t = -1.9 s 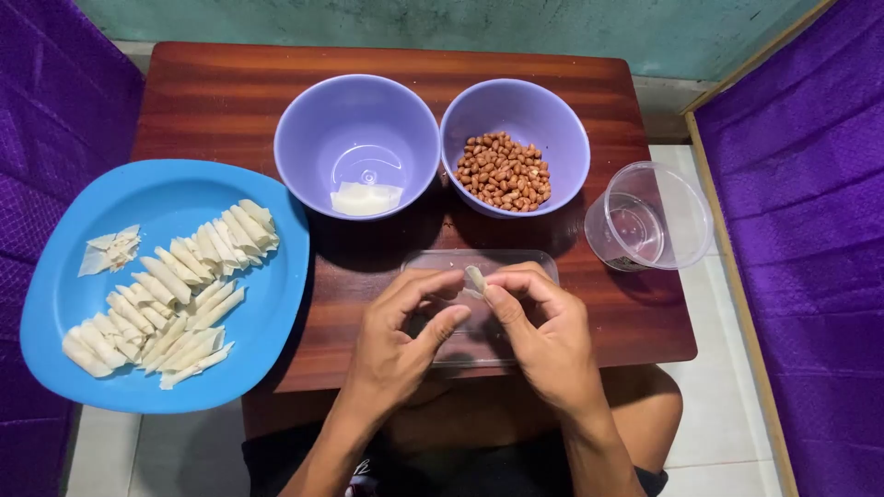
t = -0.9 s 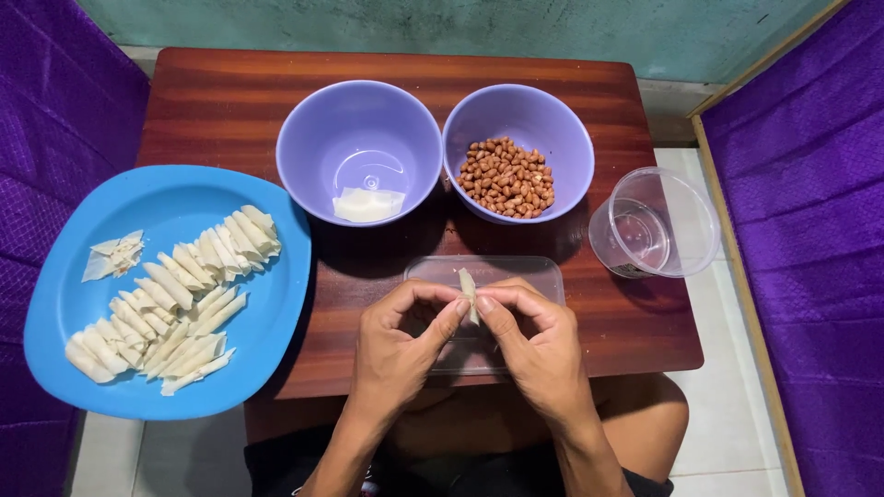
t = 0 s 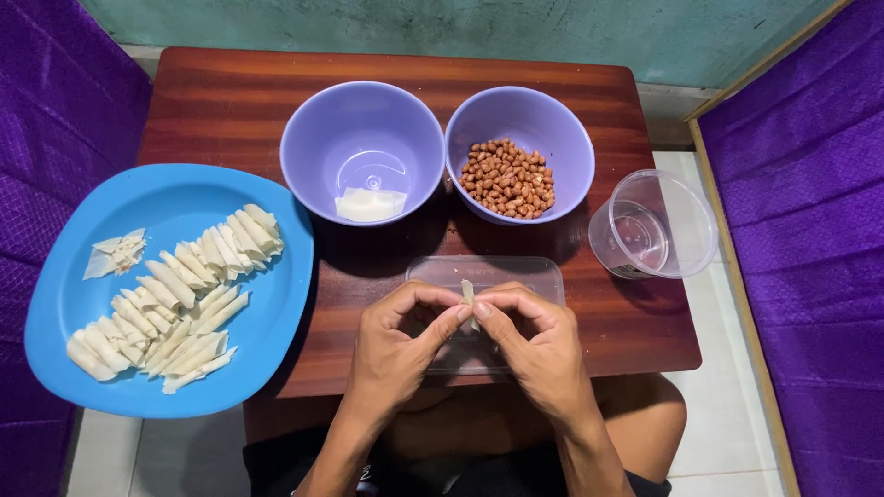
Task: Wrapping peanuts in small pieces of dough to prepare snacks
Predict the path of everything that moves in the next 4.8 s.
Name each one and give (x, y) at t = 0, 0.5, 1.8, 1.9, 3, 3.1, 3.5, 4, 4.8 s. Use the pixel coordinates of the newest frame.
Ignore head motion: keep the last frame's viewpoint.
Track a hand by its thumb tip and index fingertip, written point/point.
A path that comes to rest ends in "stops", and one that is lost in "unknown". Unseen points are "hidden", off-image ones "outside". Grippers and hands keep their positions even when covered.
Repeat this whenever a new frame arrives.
small rolled dough wrapper: (468, 298) (465, 307) (475, 320) (475, 320) (472, 325) (472, 328) (468, 317) (465, 330) (463, 335)
left hand: (467, 318)/(464, 312) (463, 326)/(460, 324) (465, 339)/(469, 334) (465, 340)/(469, 333) (464, 342)/(469, 326) (464, 341)/(467, 333) (465, 336)/(467, 328) (464, 345)/(455, 338) (457, 338)/(468, 330)
right hand: (480, 315)/(471, 312) (477, 322)/(470, 319) (480, 345)/(473, 340) (479, 345)/(473, 340) (480, 334)/(466, 338) (480, 337)/(466, 339) (476, 339)/(467, 327) (474, 349)/(457, 335) (469, 349)/(464, 347)

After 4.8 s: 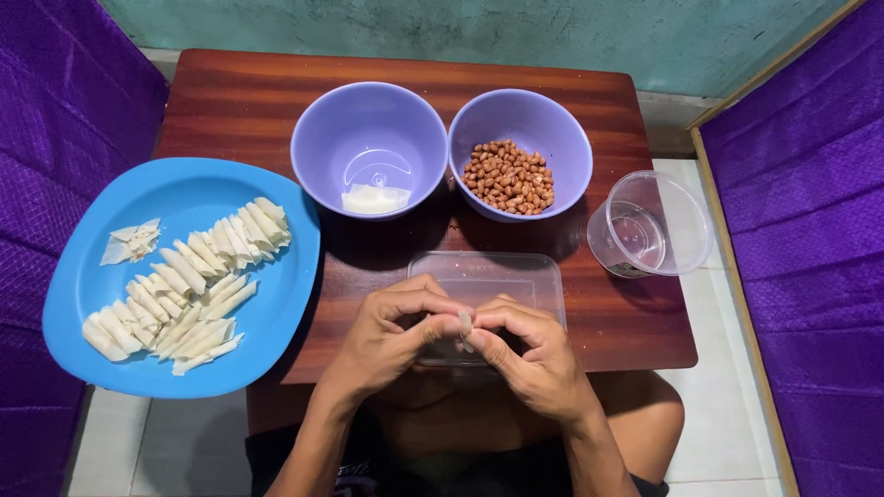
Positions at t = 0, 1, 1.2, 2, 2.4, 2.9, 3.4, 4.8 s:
small rolled dough wrapper: (464, 326) (472, 333) (468, 329) (486, 318) (507, 303) (466, 313) (457, 328) (220, 304)
left hand: (458, 328)/(469, 321) (465, 342)/(461, 337) (461, 339)/(451, 334) (452, 315)/(462, 306) (488, 334)/(496, 332) (482, 336)/(483, 295) (451, 323)/(458, 313) (157, 326)/(154, 302)
right hand: (469, 340)/(465, 338) (479, 355)/(474, 345) (472, 352)/(463, 335) (486, 333)/(482, 329) (507, 316)/(500, 313) (474, 333)/(469, 322) (461, 338)/(459, 336) (262, 311)/(231, 289)

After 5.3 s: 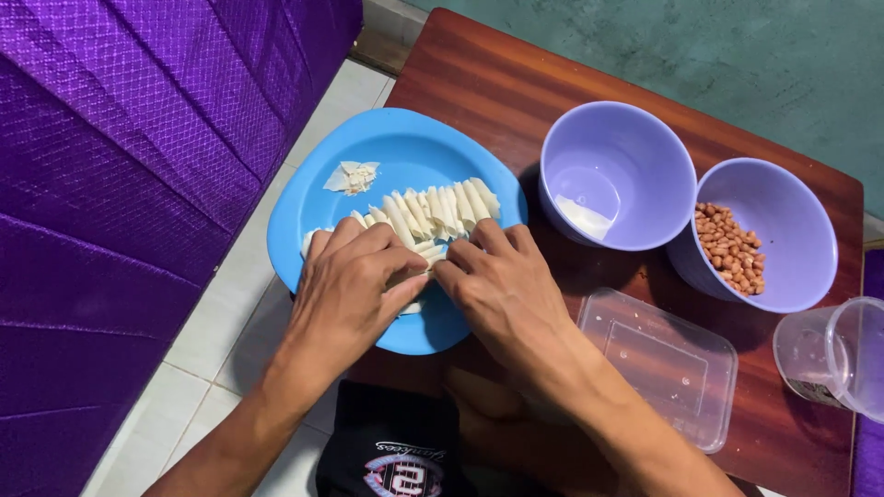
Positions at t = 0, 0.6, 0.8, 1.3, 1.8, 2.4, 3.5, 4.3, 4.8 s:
left hand: (421, 283)/(417, 270) (420, 284)/(419, 269) (422, 286)/(421, 266) (424, 292)/(426, 272) (412, 283)/(411, 264) (420, 287)/(419, 273) (421, 289)/(417, 286) (420, 310)/(412, 289) (464, 294)/(461, 280)
right hand: (447, 281)/(451, 272) (451, 274)/(445, 266) (457, 280)/(445, 265) (461, 280)/(449, 273) (447, 284)/(451, 279) (482, 291)/(475, 281) (427, 324)/(430, 298) (451, 319)/(444, 296) (613, 300)/(621, 248)

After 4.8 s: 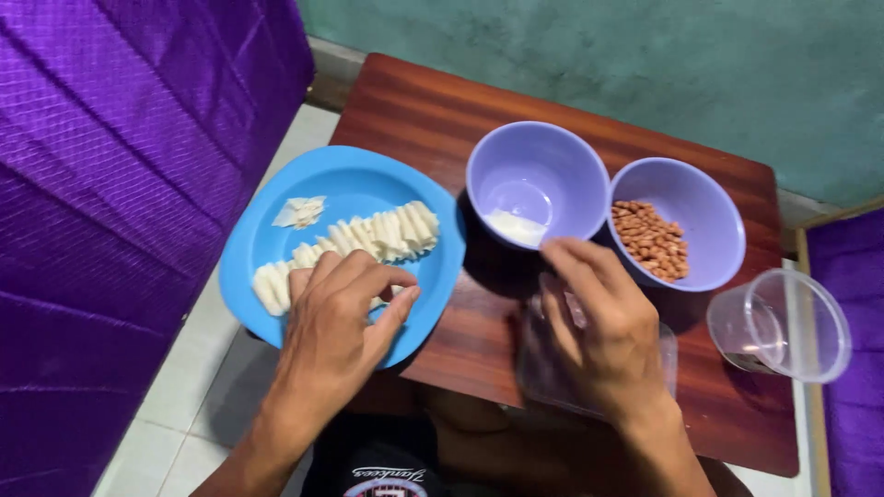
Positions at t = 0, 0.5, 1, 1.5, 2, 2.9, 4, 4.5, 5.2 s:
purple bowl of peanuts: (674, 225) (674, 225) (697, 233) (674, 355) (653, 379) stops
left hand: (414, 299)/(411, 287) (533, 307)/(528, 301) (626, 335)/(621, 329) (701, 407)/(735, 372) (642, 367)/(639, 353) (625, 372)/(602, 391) (637, 359)/(593, 394) (625, 370)/(601, 398) (623, 372)/(598, 398)
right hand: (548, 289)/(547, 242) (575, 273)/(571, 244) (701, 310)/(709, 284) (718, 480)/(715, 437) (706, 490)/(704, 463) (600, 386)/(610, 362) (638, 365)/(648, 379) (682, 369)/(670, 341) (661, 376)/(644, 351)

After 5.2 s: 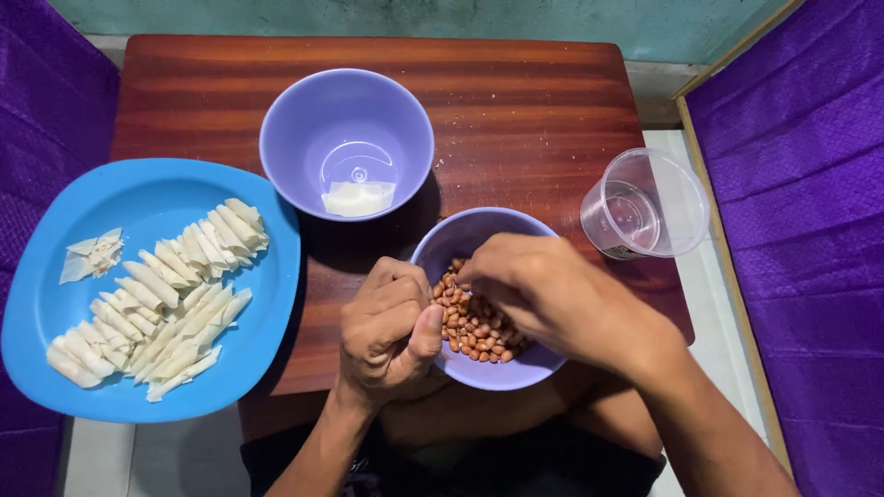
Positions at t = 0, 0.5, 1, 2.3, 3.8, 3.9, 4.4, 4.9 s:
right hand: (487, 297)/(466, 279) (534, 302)/(490, 261) (516, 305)/(484, 268) (500, 279)/(493, 276) (480, 295)/(492, 295) (486, 290)/(482, 281) (503, 282)/(495, 264) (516, 284)/(499, 265)

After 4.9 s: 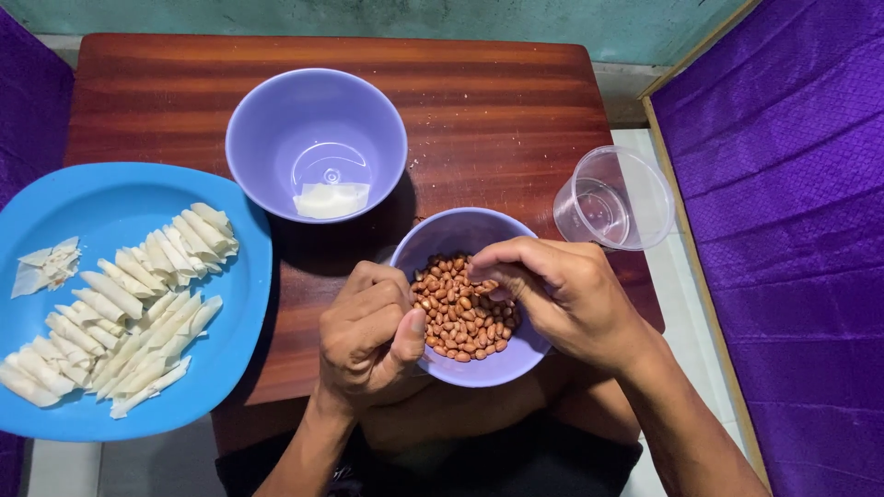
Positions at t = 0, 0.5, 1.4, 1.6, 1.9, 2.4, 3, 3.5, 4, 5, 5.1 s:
single peanut: hidden (477, 274) (468, 273) (479, 277) (481, 277) (473, 288) (472, 296) (468, 294) (469, 298) (464, 311) (465, 311)
left hand: (424, 313)/(412, 350) (426, 314)/(416, 345) (432, 315)/(417, 347) (470, 301)/(479, 295) (470, 295)/(478, 273) (464, 310)/(469, 294) (475, 303)/(463, 304) (440, 287)/(450, 281) (465, 311)/(465, 301) (465, 318)/(458, 316) (462, 321)/(462, 318)
right hand: (496, 282)/(479, 264) (491, 280)/(479, 262) (488, 292)/(478, 266) (491, 292)/(480, 267) (495, 295)/(482, 267) (487, 305)/(471, 281) (485, 296)/(461, 295) (487, 295)/(463, 298) (482, 301)/(461, 305) (478, 309)/(457, 318) (480, 310)/(457, 318)

